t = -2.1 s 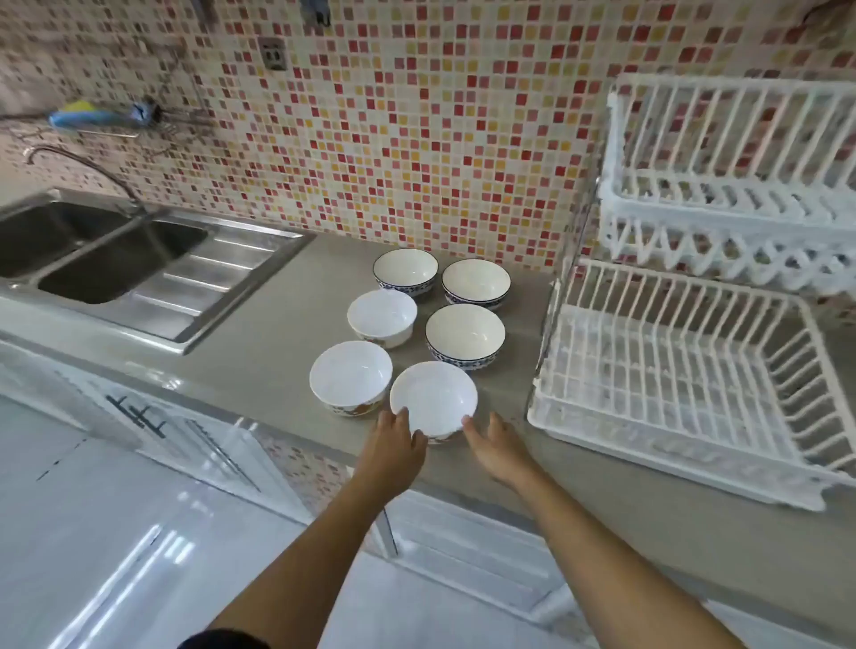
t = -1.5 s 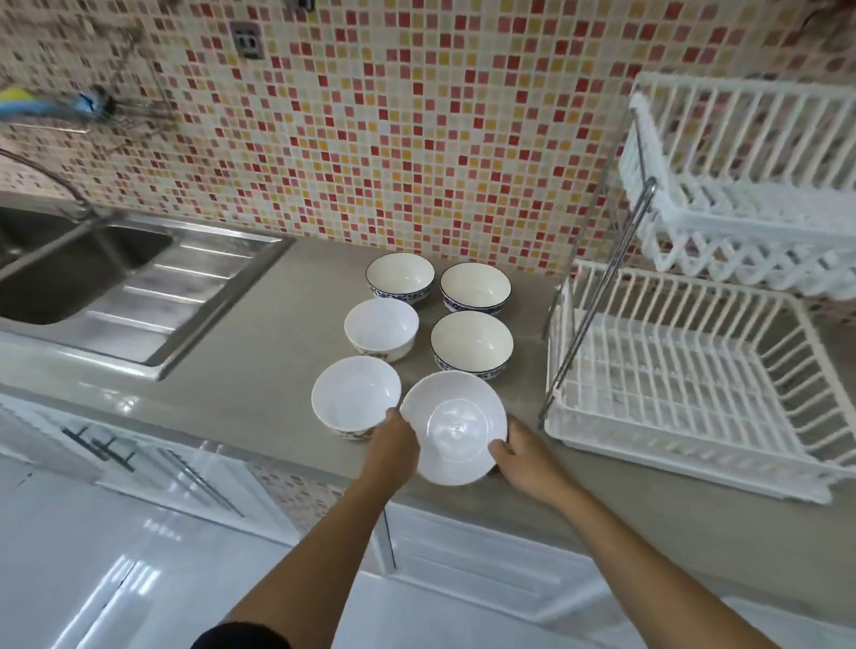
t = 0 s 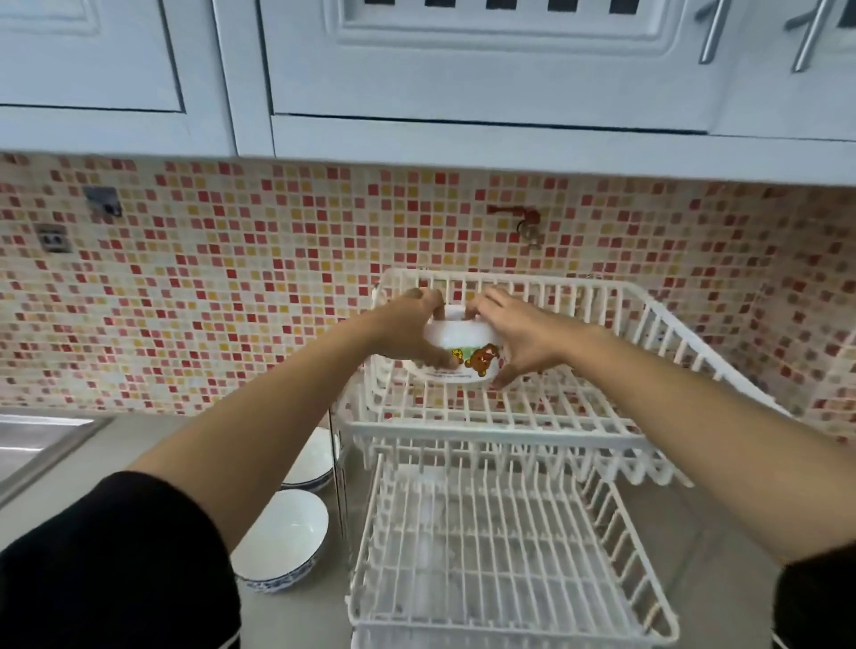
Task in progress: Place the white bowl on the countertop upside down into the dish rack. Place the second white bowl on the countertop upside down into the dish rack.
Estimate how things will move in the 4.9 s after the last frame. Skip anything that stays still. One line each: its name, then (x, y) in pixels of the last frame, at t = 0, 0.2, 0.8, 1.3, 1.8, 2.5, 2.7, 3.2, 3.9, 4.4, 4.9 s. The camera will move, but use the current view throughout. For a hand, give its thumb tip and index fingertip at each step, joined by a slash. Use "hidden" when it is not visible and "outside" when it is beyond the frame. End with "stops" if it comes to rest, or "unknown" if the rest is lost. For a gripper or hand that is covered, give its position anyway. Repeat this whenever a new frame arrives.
white bowl with cartoon bear print: (457, 351) (461, 355) (442, 375) stops
white bowl with green cartoon print: (121, 641) (121, 641) (121, 641) (121, 641) (121, 646) (110, 393) (178, 286) (415, 250) (468, 329) (454, 343) (447, 345)
left hand: (458, 365)/(442, 317) (461, 376)/(447, 321) (381, 299)/(372, 259) (68, 456)/(56, 445) outside (17, 449)/(13, 414) (85, 305)/(71, 269) (386, 236)/(387, 189) (458, 347)/(448, 297) (436, 343)/(428, 291) (177, 330)/(175, 313)
right hand: (493, 392)/(466, 313) (501, 390)/(472, 322) (448, 308)/(407, 260) (87, 452)/(125, 412) (129, 635)/(184, 625) (50, 408)/(128, 381) (119, 298)/(184, 259) (400, 310)/(431, 195) (482, 358)/(474, 295) (467, 361)/(457, 287) (214, 358)/(219, 304)

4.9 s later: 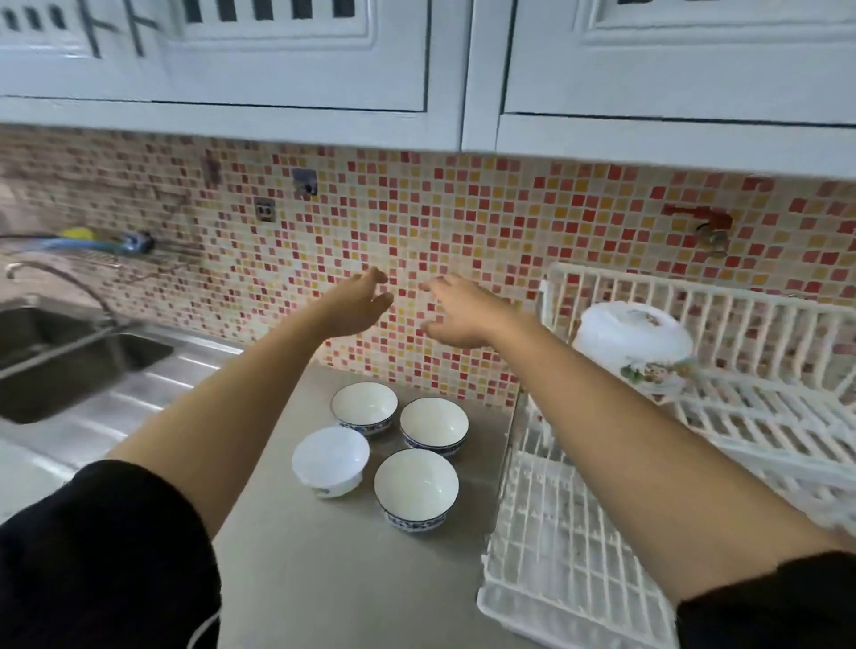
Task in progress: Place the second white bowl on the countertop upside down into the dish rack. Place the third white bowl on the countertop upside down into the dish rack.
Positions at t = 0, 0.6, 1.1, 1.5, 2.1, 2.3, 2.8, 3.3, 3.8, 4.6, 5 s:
white bowl with cartoon figure and lettering: (332, 460) (336, 451) (318, 423) (325, 343) (572, 238) (685, 261) (717, 317) (671, 358) (662, 362) stops
left hand: (394, 293)/(388, 278) (309, 457)/(289, 452) (286, 452)/(280, 445) (290, 356)/(292, 342) (513, 205)/(521, 182) (690, 261)/(651, 197) (707, 391)/(702, 285) (663, 420)/(667, 333) (648, 415)/(659, 343) (465, 282)/(469, 250) (373, 365)/(384, 345)
right hand: (422, 321)/(425, 275) (362, 446)/(379, 435) (353, 427)/(360, 396) (373, 336)/(378, 303) (667, 289)/(662, 173) (771, 303)/(803, 196) (764, 381)/(798, 264) (705, 421)/(734, 309) (698, 424)/(726, 312) (542, 290)/(566, 236) (404, 382)/(438, 357)

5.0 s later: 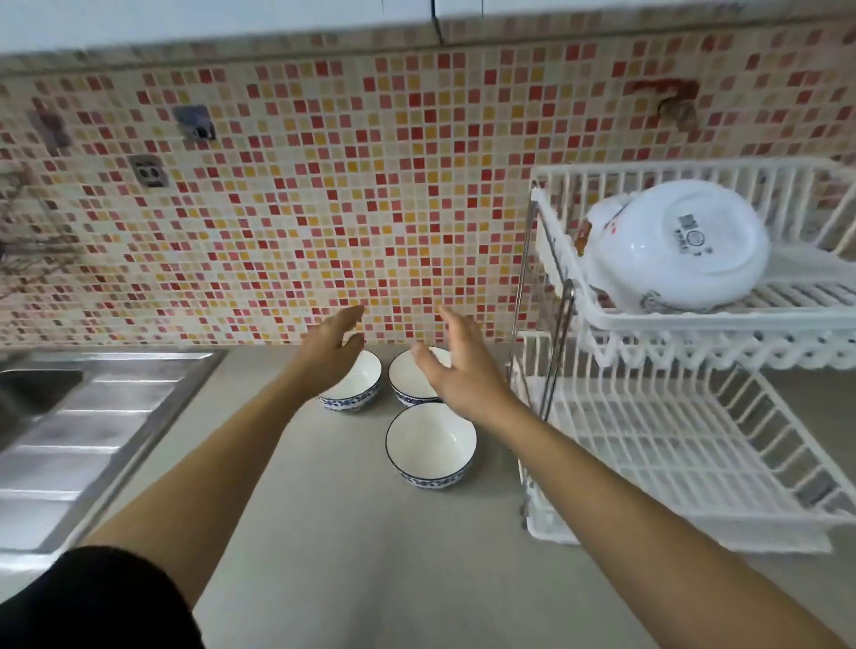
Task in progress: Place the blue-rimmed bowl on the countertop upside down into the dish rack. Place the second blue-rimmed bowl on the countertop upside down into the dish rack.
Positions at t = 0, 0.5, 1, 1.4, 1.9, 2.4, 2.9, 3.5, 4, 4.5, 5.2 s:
blue-rimmed bowl with rose pattern: (431, 444) (434, 442) (377, 348) (404, 186) outside outside outside (818, 233) (816, 246) (798, 266) (798, 266)
left hand: (358, 333)/(360, 306) (398, 447)/(388, 441) (321, 356)/(333, 341) (316, 199)/(336, 211) outside outside outside/(828, 132) (845, 266)/(779, 198) (844, 224)/(789, 150) (542, 139)/(531, 144) (364, 331)/(353, 358)
right hand: (412, 342)/(437, 303) (456, 457)/(470, 459) (416, 372)/(424, 345) (468, 206)/(489, 151) outside outside outside outside outside/(839, 167) (603, 149)/(582, 121) (437, 332)/(456, 326)

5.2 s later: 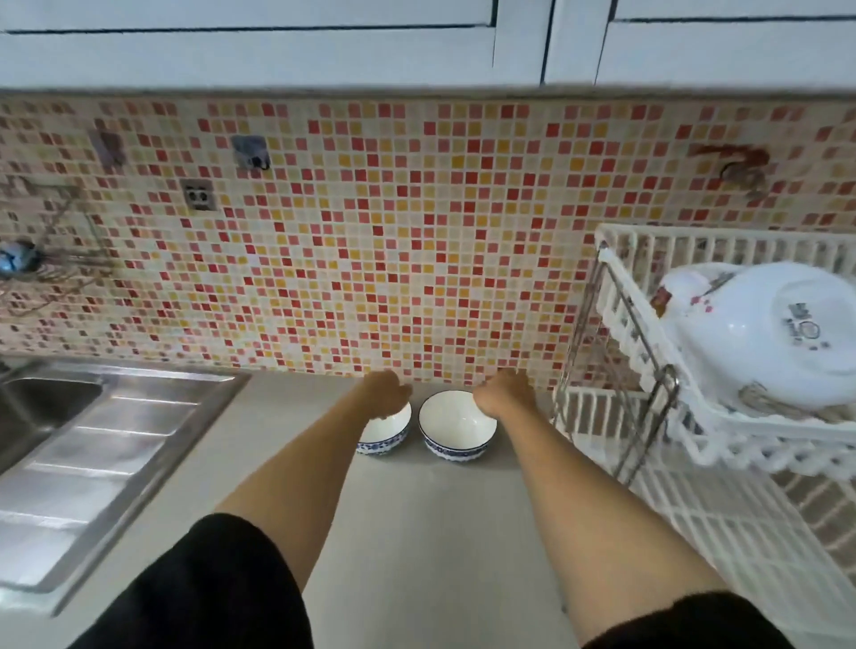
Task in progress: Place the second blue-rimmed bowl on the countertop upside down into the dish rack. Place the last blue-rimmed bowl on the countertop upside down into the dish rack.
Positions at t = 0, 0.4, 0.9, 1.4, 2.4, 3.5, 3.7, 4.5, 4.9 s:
blue-rimmed bowl with geometric flower band: (457, 426) (457, 424) (448, 417) (428, 304) outside outside outside outside outside
left hand: (406, 382)/(393, 410) (428, 427)/(416, 432) (415, 406)/(403, 414) (378, 273)/(376, 256) outside outside outside (797, 228)/(761, 185) (510, 225)/(474, 210)
right hand: (483, 390)/(501, 383) (475, 422)/(488, 442) (474, 445)/(475, 432) (481, 311)/(488, 275) outside outside outside outside/(818, 199) (563, 223)/(558, 210)

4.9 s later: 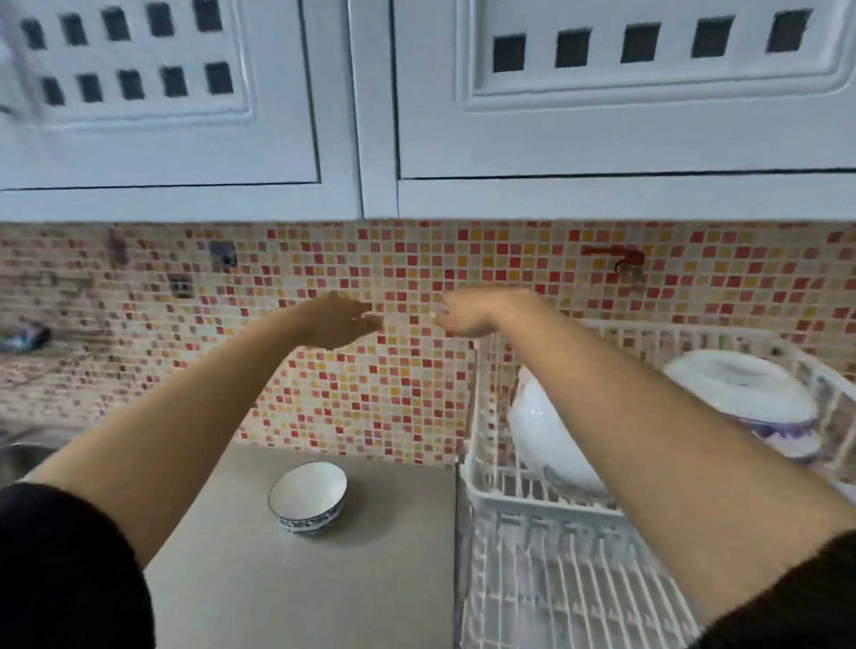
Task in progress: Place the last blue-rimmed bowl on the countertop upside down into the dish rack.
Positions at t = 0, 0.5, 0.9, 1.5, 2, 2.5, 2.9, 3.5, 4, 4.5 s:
blue-rimmed bowl with rose pattern: (308, 496) (308, 496) (320, 503) (309, 488) (309, 399) (556, 302) outside (818, 399) (798, 433) (785, 428)
left hand: (377, 322)/(363, 308) (279, 421)/(268, 434) (288, 503)/(275, 502) (256, 482)/(262, 470) (237, 386)/(253, 353) (451, 371)/(464, 215) outside outside/(828, 334) (852, 510)/(824, 356) (839, 520)/(809, 350)
right hand: (423, 320)/(435, 308) (330, 441)/(348, 432) (326, 495)/(351, 507) (329, 495)/(335, 471) (325, 417)/(317, 353) (598, 297)/(637, 203) outside outside outside/(854, 345) outside/(849, 354)

